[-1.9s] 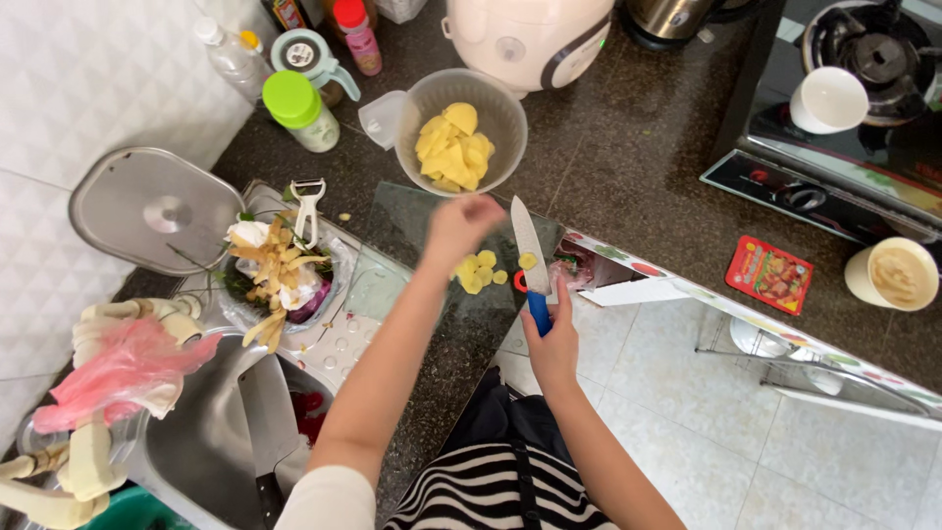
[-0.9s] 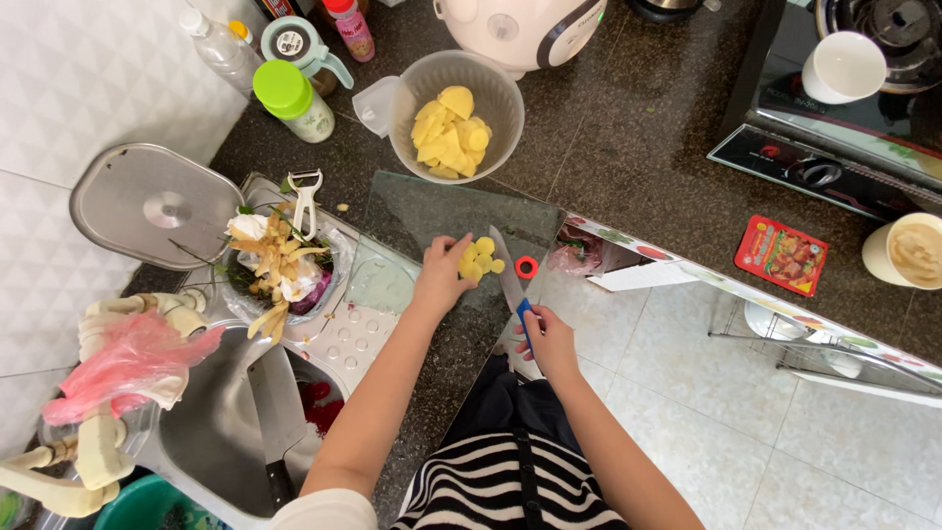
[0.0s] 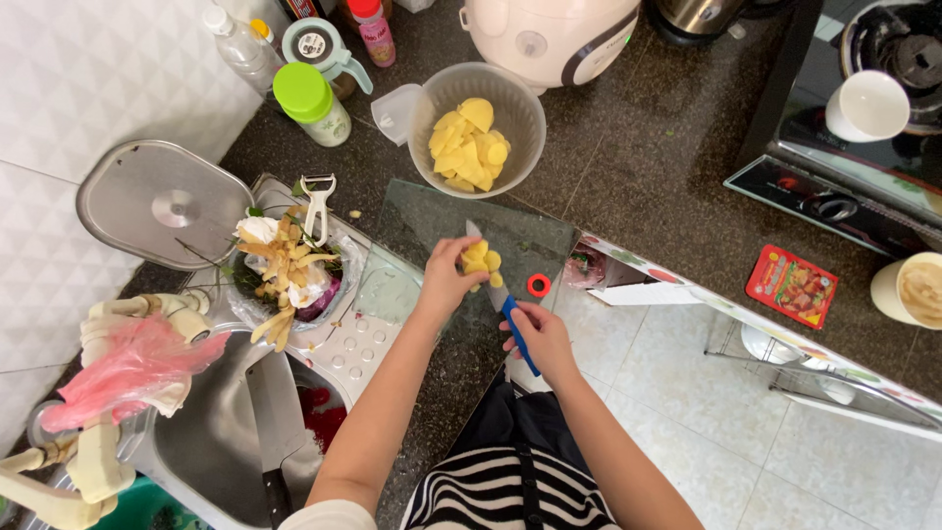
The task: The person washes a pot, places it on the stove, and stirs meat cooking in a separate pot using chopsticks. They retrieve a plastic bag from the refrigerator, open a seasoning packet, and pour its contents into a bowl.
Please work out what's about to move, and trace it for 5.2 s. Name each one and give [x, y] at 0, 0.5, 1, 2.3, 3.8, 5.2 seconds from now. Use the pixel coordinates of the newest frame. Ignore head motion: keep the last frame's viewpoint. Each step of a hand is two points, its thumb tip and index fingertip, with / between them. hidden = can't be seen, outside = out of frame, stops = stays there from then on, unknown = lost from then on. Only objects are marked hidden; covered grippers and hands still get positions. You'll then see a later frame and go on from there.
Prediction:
blue-handled knife: [497, 293] [511, 147] [520, 198] [516, 278] [494, 278] [494, 278]
handful of potato slices: [481, 261] [480, 137] hidden hidden hidden hidden
small white bowl: [868, 107] [868, 107] [868, 107] [868, 107] [782, 97] [537, 186]
left hand: [487, 278]/[479, 238] [482, 153]/[476, 125] [490, 223]/[491, 215] [473, 302]/[478, 296] [558, 193]/[559, 184] outside
right hand: [516, 312]/[509, 305] [520, 186]/[521, 176] [541, 230]/[535, 221] [534, 302]/[537, 287] [784, 127]/[780, 113] [579, 297]/[575, 284]

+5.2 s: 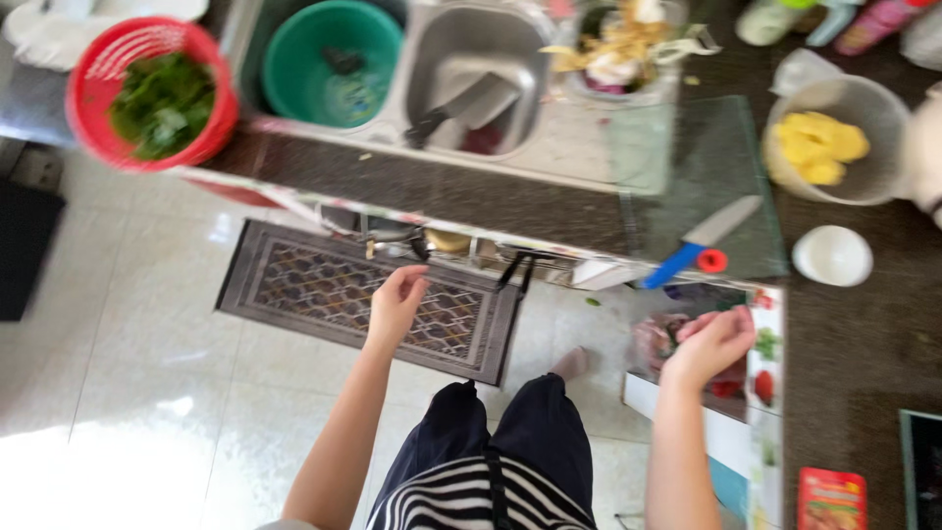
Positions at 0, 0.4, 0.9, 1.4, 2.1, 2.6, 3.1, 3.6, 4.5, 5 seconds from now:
dark pot with scorched gold base: hidden hidden [452, 225] [457, 229] [472, 238] [458, 280] [488, 235] [496, 131] [507, 152] [471, 81]
left hand: [422, 280]/[423, 268] [307, 337]/[308, 328] [356, 323]/[357, 314] [355, 317]/[357, 310] [370, 316]/[373, 309] [319, 297]/[326, 289] [312, 178]/[315, 167] [411, 16]/outside [490, 53]/[495, 49] [486, 45]/[499, 46]
right hand: [726, 311]/[735, 306] [483, 314]/[473, 320] [465, 215]/[461, 215] [482, 213]/[476, 202] [495, 244]/[485, 231] [479, 296]/[472, 286] [526, 249]/[514, 243] [557, 148]/[539, 138] [559, 166]/[546, 163] [481, 80]/[489, 96]

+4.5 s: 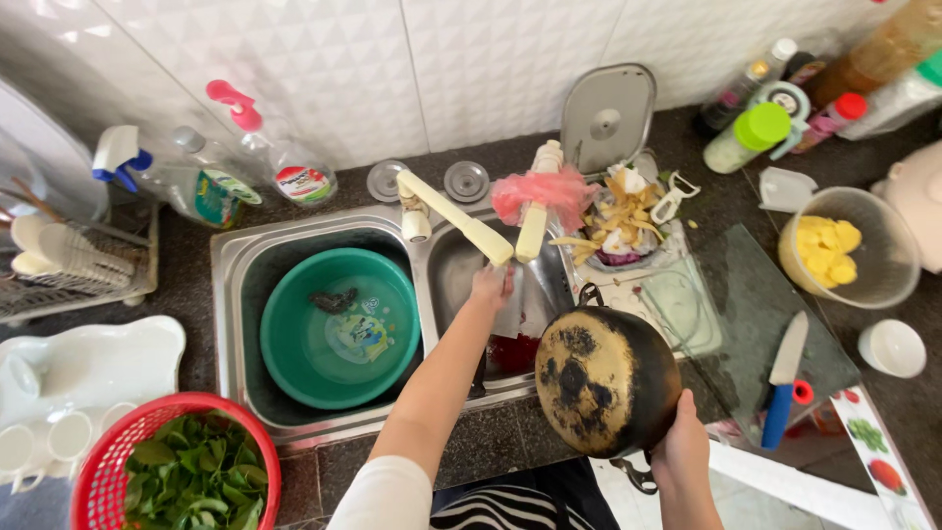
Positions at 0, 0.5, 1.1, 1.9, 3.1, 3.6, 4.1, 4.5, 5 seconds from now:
dark pot with scorched gold base: [606, 383] [565, 347] [506, 316] [501, 325] [489, 331] [519, 323] [595, 307] [623, 286] [574, 321]
left hand: [508, 261]/[511, 256] [512, 265]/[519, 256] [470, 269]/[449, 272] [441, 315]/[468, 320] [420, 312]/[457, 322] [479, 270]/[487, 259] [516, 258]/[528, 269] [514, 260]/[517, 274] [491, 276]/[497, 279]
right hand: [687, 396]/[658, 384] [586, 352]/[591, 357] [487, 265]/[491, 264] [497, 259]/[489, 274] [553, 282]/[541, 295] [557, 341]/[584, 327] [592, 342]/[666, 320] [609, 340]/[690, 329] [617, 348]/[641, 353]

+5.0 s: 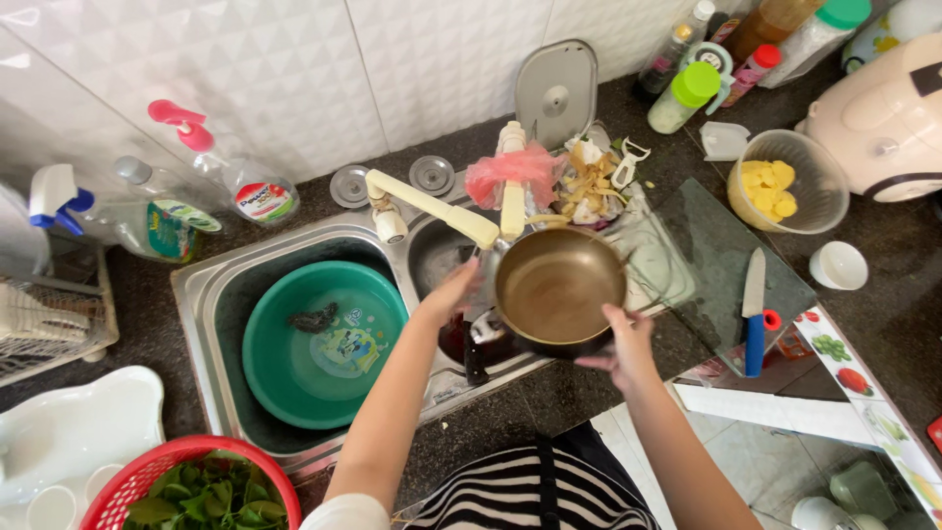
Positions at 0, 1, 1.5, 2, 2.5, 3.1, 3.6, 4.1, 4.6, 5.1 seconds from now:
dark pot with scorched gold base: [561, 290] [441, 295] [493, 301] [532, 299] [593, 275] [613, 265] [638, 247] [652, 256] stops
left hand: [472, 261]/[476, 265] [406, 334]/[387, 314] [427, 276]/[439, 285] [401, 223]/[386, 228] [472, 271]/[473, 274] [551, 293]/[551, 295] [556, 281]/[567, 284] [563, 278]/[577, 279] [572, 271]/[589, 269] [579, 271]/[599, 267]
right hand: [606, 307]/[626, 309] [456, 245]/[456, 233] [532, 300]/[538, 295] [563, 332]/[559, 311] [593, 323]/[658, 296] [605, 327]/[684, 288] [627, 313]/[715, 282] [650, 315]/[711, 303] [664, 319]/[682, 302] [672, 320]/[673, 297]

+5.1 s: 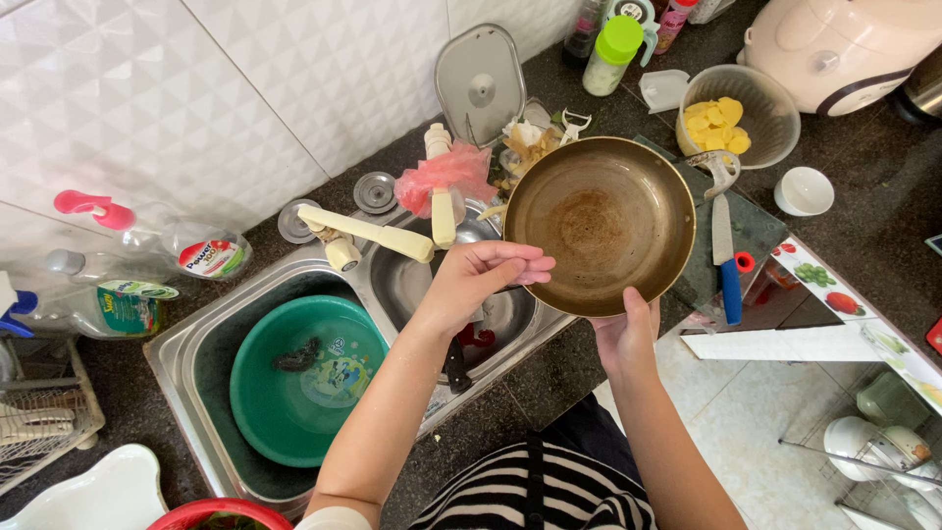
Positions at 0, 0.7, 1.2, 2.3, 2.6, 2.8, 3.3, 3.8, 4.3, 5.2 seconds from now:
dark pot with scorched gold base: [599, 227] [559, 237] [526, 274] outside outside outside outside outside stops
steel and black electric kettle: [926, 88] [926, 88] [926, 88] [926, 88] [926, 88] [926, 88] [926, 88] [926, 88] outside outside
left hand: [517, 262]/[538, 252] [422, 220]/[458, 205] [407, 239]/[459, 210] outside outside outside outside outside outside outside
right hand: [630, 287]/[631, 261] [576, 314]/[642, 241] [541, 341]/[561, 312] outside outside outside outside outside [925, 324]/[919, 313] outside/[924, 313]

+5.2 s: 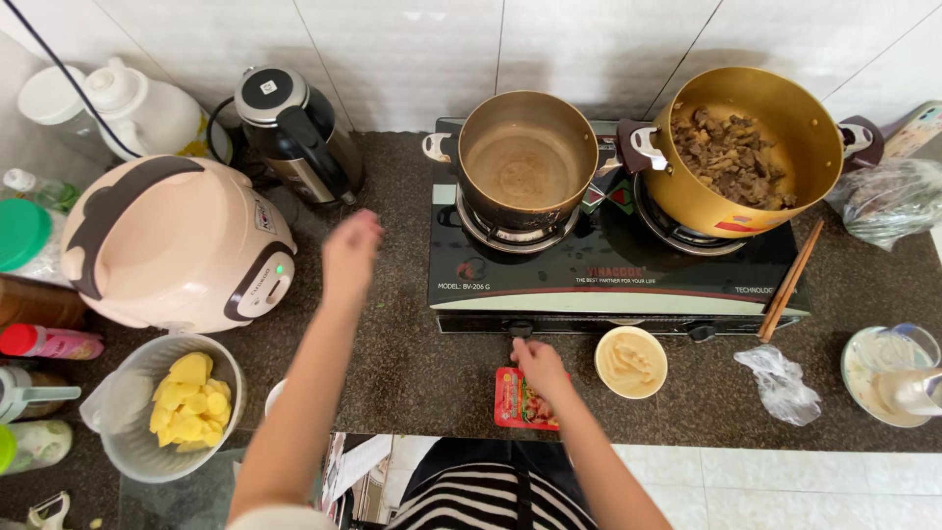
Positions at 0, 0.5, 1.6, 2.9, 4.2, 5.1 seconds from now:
pair of wooden chopsticks: [790, 280] [790, 280] [790, 280] [790, 280] [817, 278] [891, 204]
left hand: [372, 233]/[375, 218] [481, 328]/[502, 314] [502, 347]/[522, 338] [574, 362]/[595, 348] [684, 285]/[688, 275] [645, 256]/[634, 240]
right hand: [515, 339]/[515, 354] [502, 332]/[507, 309] [532, 332]/[538, 329] [714, 370]/[718, 355] [803, 333]/[798, 316] [913, 128]/[889, 119]

